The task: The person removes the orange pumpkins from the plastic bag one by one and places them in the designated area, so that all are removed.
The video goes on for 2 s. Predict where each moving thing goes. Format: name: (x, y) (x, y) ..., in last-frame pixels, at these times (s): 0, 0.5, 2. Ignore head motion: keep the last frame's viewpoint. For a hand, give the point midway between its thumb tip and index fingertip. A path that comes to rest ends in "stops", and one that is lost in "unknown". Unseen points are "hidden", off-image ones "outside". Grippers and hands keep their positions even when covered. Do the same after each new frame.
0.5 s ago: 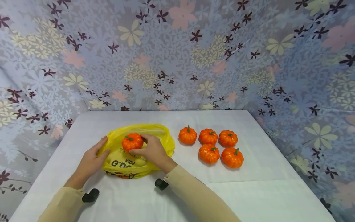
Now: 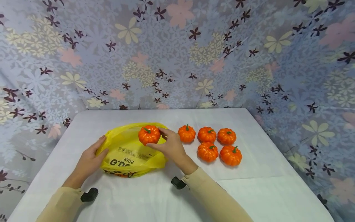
small orange pumpkin: (149, 135) (173, 135) (184, 150)
right hand: (157, 136) (181, 136) (190, 152)

